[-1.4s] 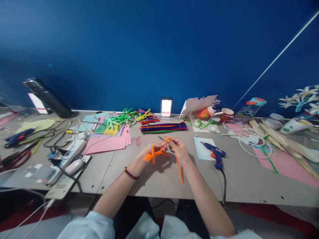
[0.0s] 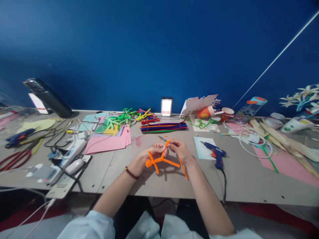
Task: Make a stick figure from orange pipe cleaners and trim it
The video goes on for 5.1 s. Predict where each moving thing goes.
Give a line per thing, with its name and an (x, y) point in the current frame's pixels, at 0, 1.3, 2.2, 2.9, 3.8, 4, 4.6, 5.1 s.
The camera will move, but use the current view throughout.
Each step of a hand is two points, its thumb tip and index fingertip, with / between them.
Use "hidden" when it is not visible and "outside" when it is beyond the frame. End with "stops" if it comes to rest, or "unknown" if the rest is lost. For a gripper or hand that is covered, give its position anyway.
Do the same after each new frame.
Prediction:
orange pipe cleaner stick figure: (160, 159) (165, 141) (164, 147) (165, 143) (161, 155) (164, 154) (162, 153) (160, 158)
left hand: (166, 149)/(165, 155) (164, 140)/(165, 142) (160, 136)/(166, 141) (165, 143)/(167, 142) (167, 144)/(164, 150) (167, 143)/(168, 148) (168, 142)/(168, 145) (167, 147)/(165, 153)
right hand: (168, 145)/(167, 148) (169, 140)/(167, 141) (171, 138)/(171, 141) (171, 138)/(170, 141) (168, 141)/(167, 142) (169, 141)/(168, 144) (169, 140)/(168, 141) (169, 141)/(167, 145)

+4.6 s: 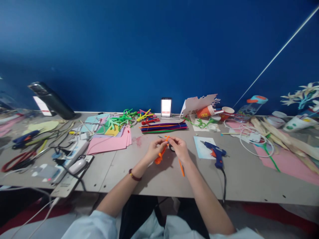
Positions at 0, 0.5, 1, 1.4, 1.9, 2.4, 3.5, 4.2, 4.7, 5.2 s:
orange pipe cleaner stick figure: (161, 153) (159, 158) (158, 159) (162, 150) (165, 147) (163, 142) (166, 144) (159, 152) stops
left hand: (168, 142)/(168, 145) (166, 147)/(165, 153) (165, 149)/(163, 156) (157, 134)/(166, 140) (165, 143)/(164, 139) (166, 142)/(167, 143) (166, 145)/(167, 140) (165, 143)/(165, 147) (163, 139)/(165, 141) (166, 143)/(166, 144)

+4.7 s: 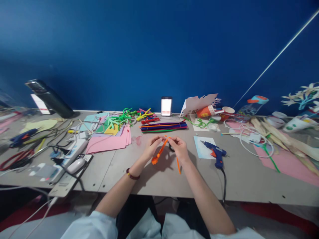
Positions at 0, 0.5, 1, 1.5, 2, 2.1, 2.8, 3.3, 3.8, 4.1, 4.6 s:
orange pipe cleaner stick figure: (161, 151) (161, 152) (160, 157) (167, 147) (160, 149) (160, 151) (164, 146) (163, 147) (160, 157) (162, 150) (160, 158)
left hand: (163, 139)/(165, 140) (166, 142)/(166, 144) (165, 143)/(167, 147) (166, 144)/(166, 140) (166, 142)/(167, 145) (166, 143)/(167, 146) (162, 142)/(162, 137) (165, 141)/(166, 142) (166, 144)/(166, 149) (165, 139)/(165, 139) (166, 146)/(166, 150)

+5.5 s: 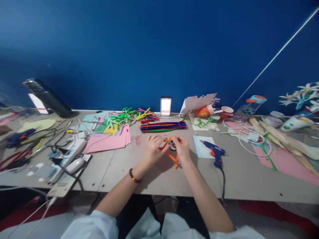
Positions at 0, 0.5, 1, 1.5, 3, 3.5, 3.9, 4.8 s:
orange pipe cleaner stick figure: (166, 148) (161, 151) (162, 149) (165, 143) (166, 141) (169, 141) (168, 142) (159, 160)
left hand: (169, 145)/(168, 141) (167, 143)/(167, 147) (164, 140)/(168, 146) (166, 139)/(168, 136) (166, 142)/(164, 133) (166, 146)/(170, 140) (165, 144)/(167, 140) (166, 145)/(165, 150)
right hand: (172, 136)/(173, 141) (170, 138)/(168, 140) (172, 137)/(173, 141) (179, 133)/(180, 140) (176, 134)/(176, 137) (173, 136)/(173, 140) (170, 137)/(168, 141) (168, 141)/(167, 144)

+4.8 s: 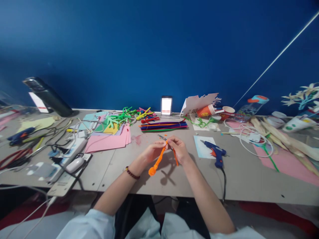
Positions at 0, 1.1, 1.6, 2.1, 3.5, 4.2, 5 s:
orange pipe cleaner stick figure: (159, 160) (160, 163) (162, 150) (163, 147) (164, 150) stops
left hand: (166, 145)/(166, 150) (168, 148)/(166, 154) (161, 136)/(160, 136) (167, 141)/(167, 146) (168, 140)/(171, 141) (167, 140)/(168, 144) (169, 142)/(171, 141)
right hand: (169, 141)/(168, 144) (169, 142)/(168, 145) (171, 138)/(170, 139) (169, 139)/(167, 140) (175, 135)/(174, 137) (173, 137)/(171, 136) (171, 137)/(172, 139)

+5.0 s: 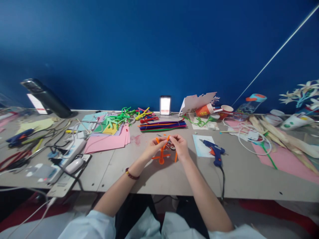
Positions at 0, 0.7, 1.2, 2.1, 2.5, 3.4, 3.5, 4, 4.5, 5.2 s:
orange pipe cleaner stick figure: (162, 150) (160, 157) (155, 139) (161, 140) (161, 141) (153, 143) (154, 144) (152, 144) (149, 144) (148, 141)
black-handled scissors: (168, 143) (168, 143) (168, 143) (168, 143) (168, 143) (167, 141) (167, 141) (166, 139) (164, 137) (164, 136)
left hand: (167, 141)/(169, 141) (165, 143)/(166, 147) (157, 134)/(159, 136) (164, 142)/(166, 141) (166, 142)/(167, 141) (157, 134)/(161, 137) (154, 131)/(158, 135) (150, 128)/(152, 132) (149, 128)/(150, 131) (148, 129)/(147, 130)
right hand: (170, 137)/(171, 139) (167, 140)/(167, 141) (180, 135)/(182, 130) (167, 139)/(166, 138) (167, 139)/(167, 138) (173, 145)/(173, 143) (173, 145)/(173, 144) (166, 145)/(168, 142) (167, 143)/(170, 138) (164, 143)/(168, 139)

